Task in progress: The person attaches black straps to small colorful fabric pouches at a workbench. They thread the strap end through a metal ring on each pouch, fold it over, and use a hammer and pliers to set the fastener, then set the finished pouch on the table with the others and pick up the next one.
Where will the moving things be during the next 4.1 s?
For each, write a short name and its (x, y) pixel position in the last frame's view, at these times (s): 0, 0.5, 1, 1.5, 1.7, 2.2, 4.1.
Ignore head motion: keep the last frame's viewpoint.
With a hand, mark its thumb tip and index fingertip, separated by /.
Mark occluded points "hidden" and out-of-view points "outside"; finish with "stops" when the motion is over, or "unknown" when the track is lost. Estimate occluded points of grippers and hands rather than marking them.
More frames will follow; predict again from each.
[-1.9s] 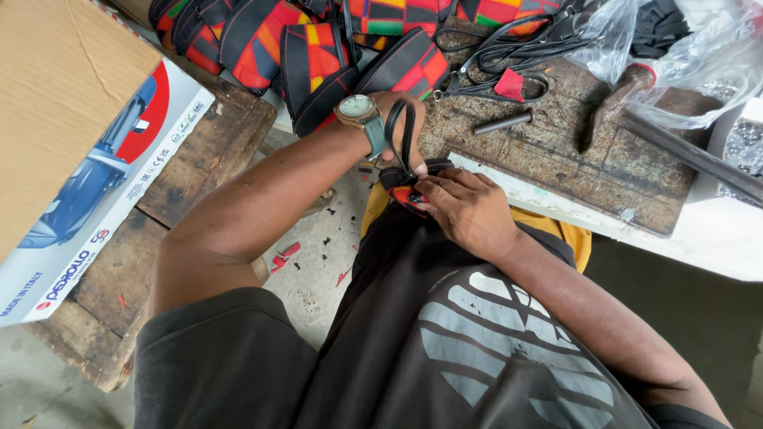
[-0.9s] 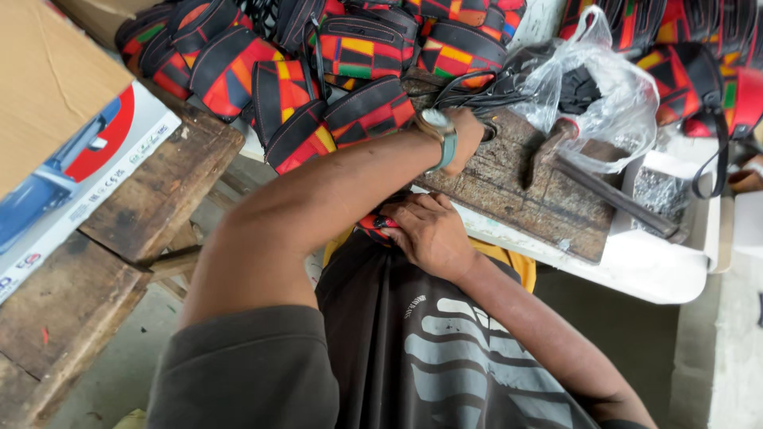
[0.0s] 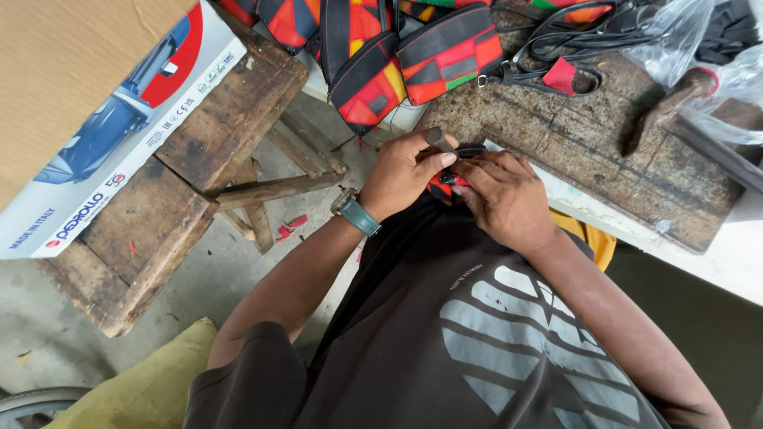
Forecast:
colorful patchwork pouch with wrist strap: (447, 182) (458, 182) (461, 180) (456, 185) (453, 183) (451, 179) (728, 88)
metal rivet punch: (439, 141) (455, 142) (458, 148) (450, 152) (449, 154) (443, 150) hidden
hammer: (697, 141) (697, 141) (700, 135) (520, 130) outside (640, 106) (614, 138)
left hand: (450, 155)/(449, 144) (457, 159)/(457, 146) (455, 164)/(456, 149) (450, 168)/(453, 152) (448, 168)/(450, 151) (443, 167)/(443, 150) outside
right hand: (460, 193)/(456, 166) (463, 194)/(467, 171) (698, 161)/(730, 148) (576, 145)/(585, 123) outside (641, 161)/(662, 116) (724, 145)/(743, 138)

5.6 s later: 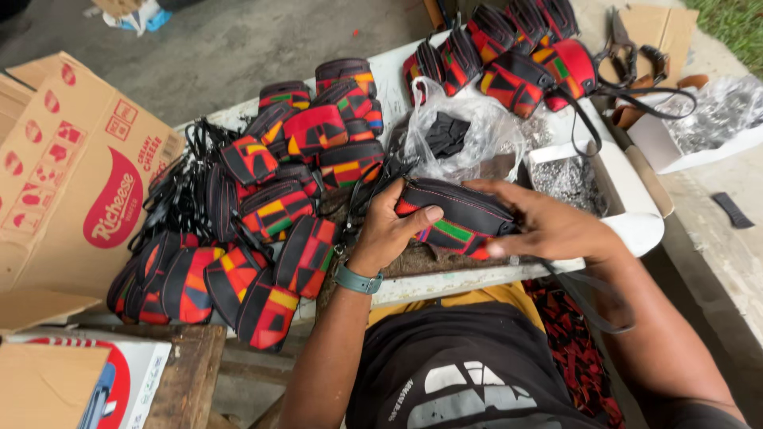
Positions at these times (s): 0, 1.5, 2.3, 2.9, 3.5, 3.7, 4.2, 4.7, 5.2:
colorful patchwork pouch with wrist strap: (455, 218) outside outside outside (361, 49) (359, 66) (375, 81) (409, 117) (371, 126)
colorful patchwork pouch with wrist strap: (515, 81) (515, 81) (501, 69) outside outside outside (617, 23) (446, 93) (404, 105)
left hand: (437, 211)/(433, 191) outside outside outside (358, 64)/(322, 13) (347, 72)/(313, 25) (355, 76)/(347, 47) (401, 100)/(406, 80) (357, 106)/(370, 99)
right hand: (490, 249)/(470, 185) outside/(580, 1) (507, 56)/(510, 66) outside outside outside outside (440, 80)/(454, 62) (574, 1)/(568, 23)

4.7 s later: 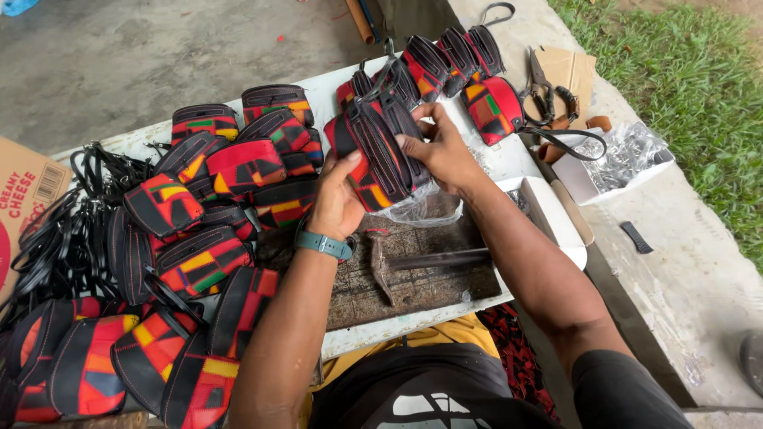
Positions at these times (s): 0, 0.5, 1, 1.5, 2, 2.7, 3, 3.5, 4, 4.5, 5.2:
colorful patchwork pouch with wrist strap: (361, 158) (320, 165) (311, 163) (381, 66) (458, 58) (452, 127) stops
colorful patchwork pouch with wrist strap: (399, 137) (355, 145) (349, 144) (430, 50) (494, 52) (483, 120) stops
colorful patchwork pouch with wrist strap: (494, 110) (491, 101) (507, 116) (502, 116) (509, 98) (508, 119) stops
black strap with metal ring: hidden hidden hidden hidden hidden hidden hidden hidden (344, 225) (338, 329) (328, 333)
left hand: (360, 155)/(363, 132) (310, 157)/(324, 149) (303, 155)/(315, 144) (375, 46)/(379, 29) (474, 11)/outside (414, 89)/(403, 84) (273, 211)/(267, 198) (339, 239)/(329, 236) (335, 238)/(331, 233) (349, 297)/(351, 277) (328, 296)/(332, 287)
right hand: (400, 137)/(411, 115) (516, 61)/(510, 77) (513, 122)/(507, 103) (491, 116)/(518, 97) (505, 92)/(511, 62) (498, 102)/(503, 72) (481, 216)/(485, 210) (520, 236)/(526, 230) (378, 217)/(381, 190) (404, 250)/(399, 238) (402, 183)/(393, 174)

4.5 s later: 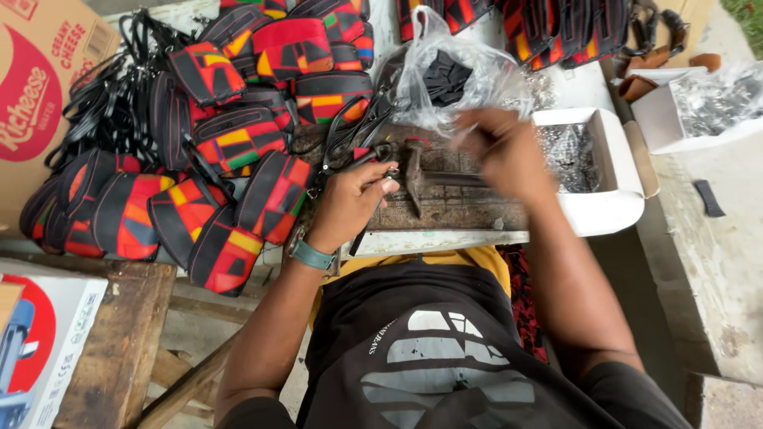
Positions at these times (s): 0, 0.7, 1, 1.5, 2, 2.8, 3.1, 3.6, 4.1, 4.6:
black strap with metal ring: (372, 214) (361, 218) (377, 203) (380, 220) (391, 179) (374, 185) (374, 183) (399, 163) (415, 185) (414, 222)
small black leather tab: hidden hidden (435, 155) (412, 168) (422, 181) (401, 199) (395, 197) (412, 162) (442, 184) (427, 188)
left hand: (391, 183)/(395, 165) (368, 180)/(373, 173) (380, 168)/(383, 162) (396, 176)/(399, 171) (385, 180)/(389, 180) (380, 177)/(380, 180) (377, 176)/(377, 175) (397, 167)/(395, 164) (414, 190)/(413, 176) (412, 198)/(414, 178)
right hand: (460, 142)/(457, 126) (467, 78)/(460, 66) (451, 142)/(438, 132) (429, 161)/(425, 147) (423, 168)/(419, 149) (398, 197)/(386, 160) (392, 198)/(377, 159) (416, 173)/(421, 151) (427, 194)/(439, 177) (432, 203)/(445, 195)

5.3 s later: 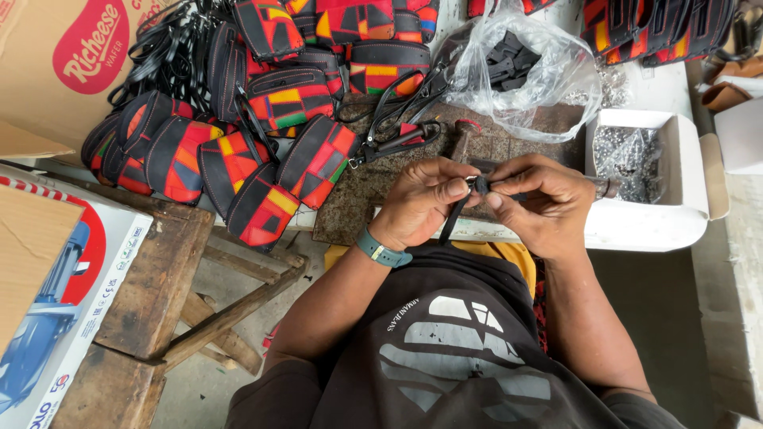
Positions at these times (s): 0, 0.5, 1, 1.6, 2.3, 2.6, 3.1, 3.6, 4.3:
black strap with metal ring: (454, 214) (439, 221) (453, 229) (466, 230) (458, 213) (443, 222) (458, 223) (452, 224) (448, 231)
small black leather tab: (482, 186) (473, 195) (482, 198) (485, 200) (470, 174) (468, 192) (465, 217) (468, 199) (470, 192)
left hand: (458, 186)/(467, 172) (455, 200)/(465, 185) (470, 210)/(470, 194) (479, 213)/(475, 195) (461, 191)/(460, 168) (452, 198)/(461, 181) (453, 226)/(455, 210) (458, 210)/(462, 191) (465, 199)/(469, 181)
right hand: (487, 197)/(496, 192) (483, 206)/(494, 204) (484, 205)/(501, 208) (489, 209)/(505, 208) (471, 186)/(487, 188) (477, 201)/(492, 199) (468, 219)/(486, 219) (473, 211)/(483, 202) (479, 194)/(486, 186)

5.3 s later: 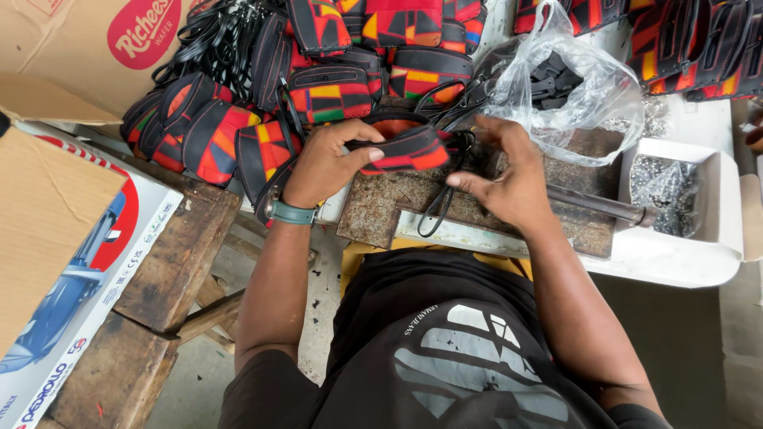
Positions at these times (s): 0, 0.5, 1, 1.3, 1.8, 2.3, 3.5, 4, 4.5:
colorful patchwork pouch: (399, 145) (485, 123) (455, 149) (502, 181) (518, 176) (490, 165) (506, 143) (538, 159) (554, 163)
left hand: (381, 154)/(382, 141) (279, 209)/(237, 190) (381, 209)/(347, 172) (471, 194)/(486, 143) (517, 164)/(519, 136) (487, 152)/(491, 129) (517, 131)/(518, 107) (552, 142)/(546, 117) (571, 149)/(560, 123)
right hand: (452, 178)/(476, 130) (495, 143)/(526, 120) (464, 176)/(518, 118) (533, 199)/(525, 191) (551, 191)/(536, 182) (628, 105)/(628, 101) (652, 104)/(654, 98) (576, 163)/(586, 154) (585, 168)/(610, 153)

